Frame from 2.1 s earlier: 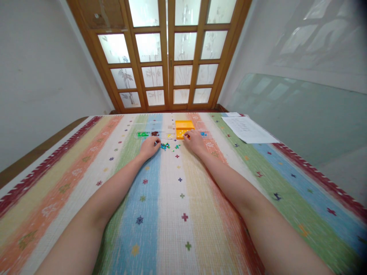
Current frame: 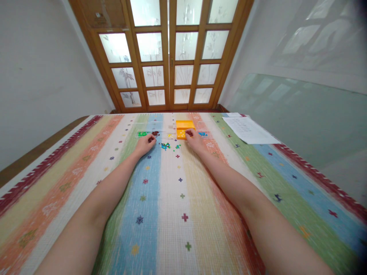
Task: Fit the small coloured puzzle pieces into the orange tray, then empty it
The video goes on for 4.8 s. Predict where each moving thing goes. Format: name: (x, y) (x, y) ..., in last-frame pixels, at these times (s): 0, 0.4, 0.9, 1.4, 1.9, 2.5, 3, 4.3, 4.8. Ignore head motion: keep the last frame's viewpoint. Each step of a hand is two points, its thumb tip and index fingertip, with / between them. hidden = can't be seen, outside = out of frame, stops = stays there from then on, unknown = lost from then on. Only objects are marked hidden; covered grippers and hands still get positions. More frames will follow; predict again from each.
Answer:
left hand: (155, 142)/(155, 142) (151, 139)/(151, 138) (155, 135)/(156, 131) (160, 144)/(163, 144) (160, 146)/(161, 145) (159, 140)/(158, 139) (159, 133)/(160, 130) (161, 147)/(162, 146) (169, 151)/(169, 152)
right hand: (187, 134)/(185, 133) (184, 137)/(182, 136) (184, 137)/(181, 137) (183, 138)/(181, 138) (179, 141)/(177, 141) (170, 150)/(166, 147) (170, 150)/(167, 148) (178, 144)/(176, 146) (176, 147)/(174, 148)

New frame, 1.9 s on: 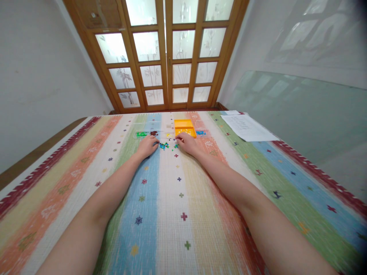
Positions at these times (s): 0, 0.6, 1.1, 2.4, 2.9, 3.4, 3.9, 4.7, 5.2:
small blue bead: hidden hidden hidden hidden hidden hidden hidden (174, 146) (190, 130)
left hand: (158, 146)/(160, 145) (157, 140)/(156, 139) (158, 133)/(158, 130) (160, 146)/(160, 146) (167, 151)/(168, 151) (161, 147)/(163, 147) stops
right hand: (177, 140)/(175, 140) (168, 150)/(165, 147) (169, 150)/(165, 147) (176, 144)/(175, 145) (174, 146)/(172, 147) (181, 147)/(178, 146) (179, 148)/(177, 148) (176, 147)/(174, 148) (191, 131)/(189, 131)

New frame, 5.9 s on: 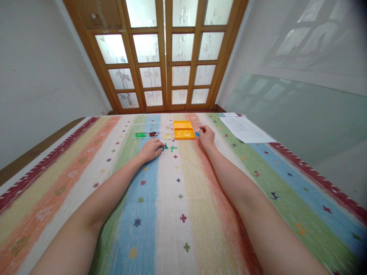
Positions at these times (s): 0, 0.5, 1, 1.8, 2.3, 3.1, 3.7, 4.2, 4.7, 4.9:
small green bead: hidden hidden hidden (163, 146) (141, 134) hidden hidden hidden hidden hidden
small white bead: hidden hidden hidden hidden hidden (171, 154) (182, 136) (188, 133) hidden hidden
left hand: (162, 149)/(165, 148) (170, 155)/(175, 154) (170, 153)/(173, 153) (163, 148)/(164, 148) (142, 135)/(143, 133) (146, 138)/(148, 133) (157, 146)/(161, 145) stops
right hand: (202, 131)/(199, 128) (197, 131)/(194, 131) (189, 135)/(187, 134) (187, 137)/(184, 136) (186, 137)/(182, 137) (174, 155)/(173, 155) (183, 138)/(182, 137) (191, 132)/(188, 129) stops

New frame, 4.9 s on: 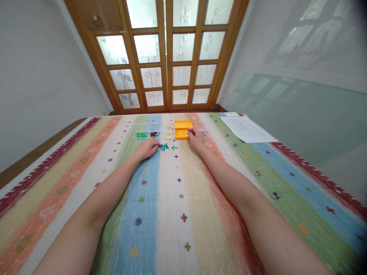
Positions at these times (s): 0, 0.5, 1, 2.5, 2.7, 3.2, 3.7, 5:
small blue bead: hidden hidden hidden hidden hidden hidden (173, 146) (203, 128)
left hand: (158, 146)/(162, 147) (158, 147)/(160, 147) (156, 144)/(157, 143) (156, 140)/(159, 137) (159, 144)/(161, 144) (159, 147)/(161, 147) (160, 148)/(161, 148) (168, 153)/(173, 150)
right hand: (189, 133)/(187, 131) (188, 135)/(185, 133) (187, 135)/(184, 134) (186, 136)/(182, 136) (186, 136)/(182, 136) (186, 137)/(182, 136) (174, 147)/(173, 147) (205, 130)/(202, 129)

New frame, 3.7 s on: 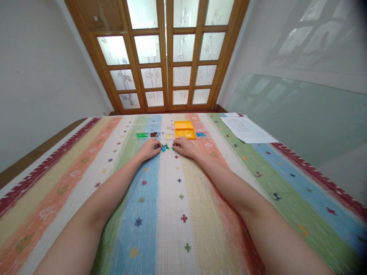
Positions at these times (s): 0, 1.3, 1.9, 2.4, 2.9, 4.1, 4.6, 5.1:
small blue bead: (173, 147) (203, 129) hidden hidden hidden hidden hidden hidden
left hand: (160, 148)/(161, 149) (168, 153)/(173, 151) (168, 152)/(175, 152) (162, 147)/(167, 147) (161, 147)/(165, 145) (168, 153)/(174, 149) (161, 147)/(166, 146) (160, 148)/(162, 148)
right hand: (175, 147)/(174, 147) (205, 131)/(202, 129) (186, 138)/(183, 138) (172, 151)/(172, 150) (181, 138)/(180, 139) (179, 141)/(177, 140) (177, 143)/(175, 142) (177, 143)/(175, 143)

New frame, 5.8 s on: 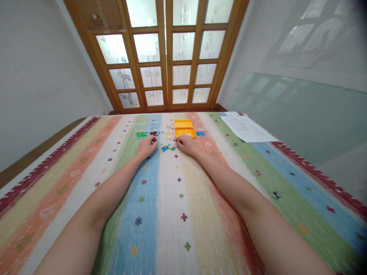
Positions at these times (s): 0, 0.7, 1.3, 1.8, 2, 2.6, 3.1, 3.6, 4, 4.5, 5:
small green bead: hidden hidden (161, 144) (155, 138) (150, 134) (146, 128) hidden hidden hidden hidden hidden
left hand: (156, 143)/(157, 143) (152, 137)/(153, 131) (161, 146)/(162, 146) (155, 141)/(155, 142) (149, 136)/(150, 136) (145, 130)/(148, 129) (150, 133)/(152, 134) (153, 134)/(154, 133) stops

